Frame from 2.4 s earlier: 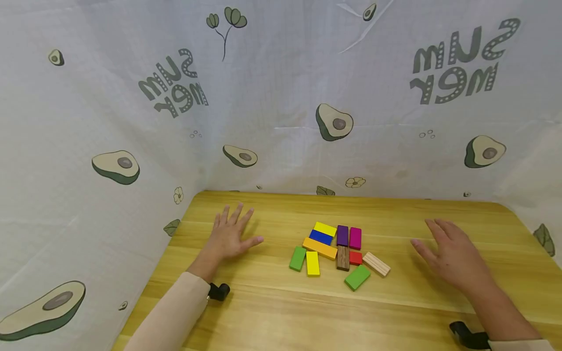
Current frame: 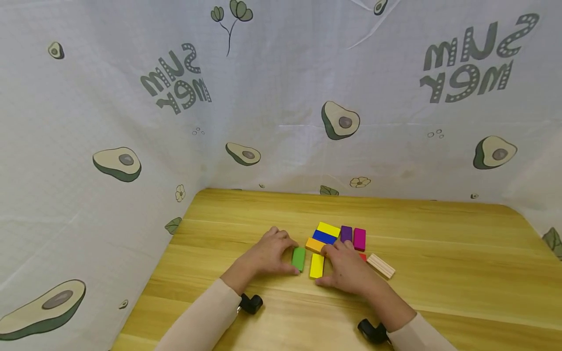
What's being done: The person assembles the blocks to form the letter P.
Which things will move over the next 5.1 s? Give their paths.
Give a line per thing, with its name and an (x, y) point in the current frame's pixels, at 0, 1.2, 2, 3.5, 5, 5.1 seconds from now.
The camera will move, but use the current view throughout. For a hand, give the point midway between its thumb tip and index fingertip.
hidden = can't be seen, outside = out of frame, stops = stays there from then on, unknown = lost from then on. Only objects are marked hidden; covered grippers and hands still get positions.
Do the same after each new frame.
green block: (299, 258) (298, 218) (299, 215) (300, 213) (300, 207) (300, 207)
yellow block: (317, 265) (316, 268) (303, 242) (297, 224) stops
long orange block: (316, 246) (316, 246) (316, 246) hidden (306, 255) (306, 255)
left hand: (310, 261) (308, 218) (308, 210) stops
right hand: (328, 271) (328, 274) (315, 247) (314, 233) (317, 259) (316, 259)

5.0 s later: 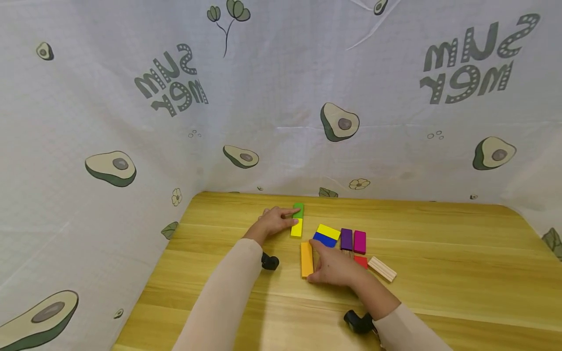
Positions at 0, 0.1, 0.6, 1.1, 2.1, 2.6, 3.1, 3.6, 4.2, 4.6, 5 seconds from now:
long orange block: (306, 259) (306, 259) (296, 257) (294, 253) (293, 253) (294, 253) stops
blue block: (325, 240) (325, 240) (325, 240) (325, 240) (325, 240) (320, 239) (320, 245) (318, 250) (316, 255) (304, 264) (293, 278)
right hand: (317, 263) (316, 262) (306, 260) (301, 257) (301, 256) (328, 243) (336, 247) (330, 253) (327, 259) (314, 270) (301, 283)

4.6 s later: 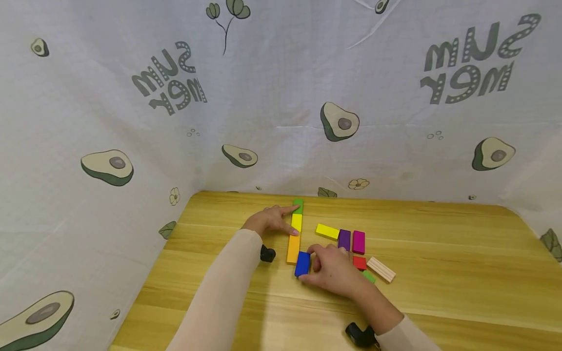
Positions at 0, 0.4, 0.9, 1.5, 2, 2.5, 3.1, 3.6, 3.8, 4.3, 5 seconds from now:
blue block: (303, 264) (292, 278) stops
yellow block: (328, 231) (328, 231) (328, 231) (328, 231) (325, 231) (324, 238) (321, 242) (318, 249) (314, 252) (299, 265) (289, 305)
right hand: (313, 270) (300, 283) (295, 278) (296, 279) (331, 241) (335, 244) (332, 247) (329, 254) (325, 257) (308, 271) (298, 312)

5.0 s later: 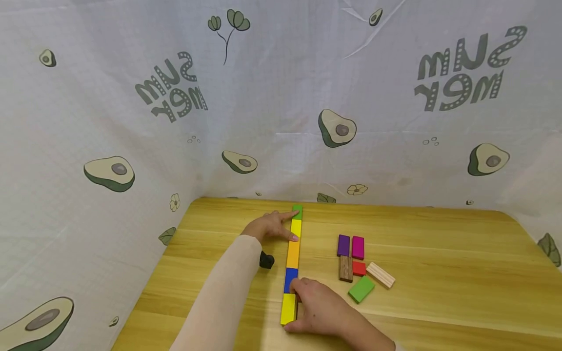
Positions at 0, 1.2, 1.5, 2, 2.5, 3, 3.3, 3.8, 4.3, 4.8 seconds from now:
light wood block: (381, 275) (381, 275) (381, 275) (379, 272) (380, 277) (382, 268) (377, 255) (350, 234) (324, 215) (315, 207)
right hand: (297, 317) (311, 282) (338, 270) (387, 272) (396, 290) (400, 278) (395, 259) (369, 239) (341, 215) (333, 207)

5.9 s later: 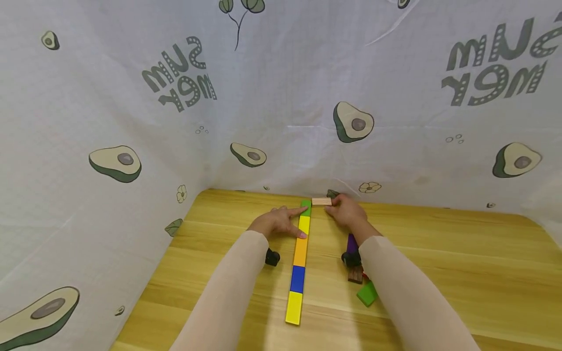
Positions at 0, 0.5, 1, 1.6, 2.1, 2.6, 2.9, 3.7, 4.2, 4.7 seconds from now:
magenta block: (369, 250) (369, 250) (369, 250) (369, 250) (369, 250) (369, 250) (369, 250) (373, 253) (374, 233) (352, 209)
right hand: (341, 207) (341, 210) (338, 211) (338, 208) (340, 211) (341, 210) (354, 226) (391, 257) (392, 238) (369, 214)

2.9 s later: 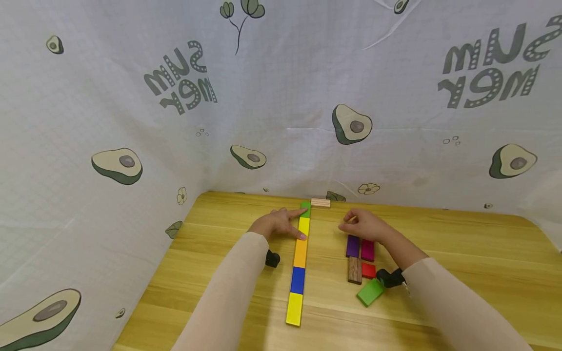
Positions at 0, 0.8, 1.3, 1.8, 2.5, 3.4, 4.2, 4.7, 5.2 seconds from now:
magenta block: (368, 251) (371, 254) (373, 233) (351, 210) (342, 205) stops
right hand: (353, 227) (390, 258) (391, 238) (368, 215) (361, 208) (359, 207) (361, 212) (367, 244) (367, 243)

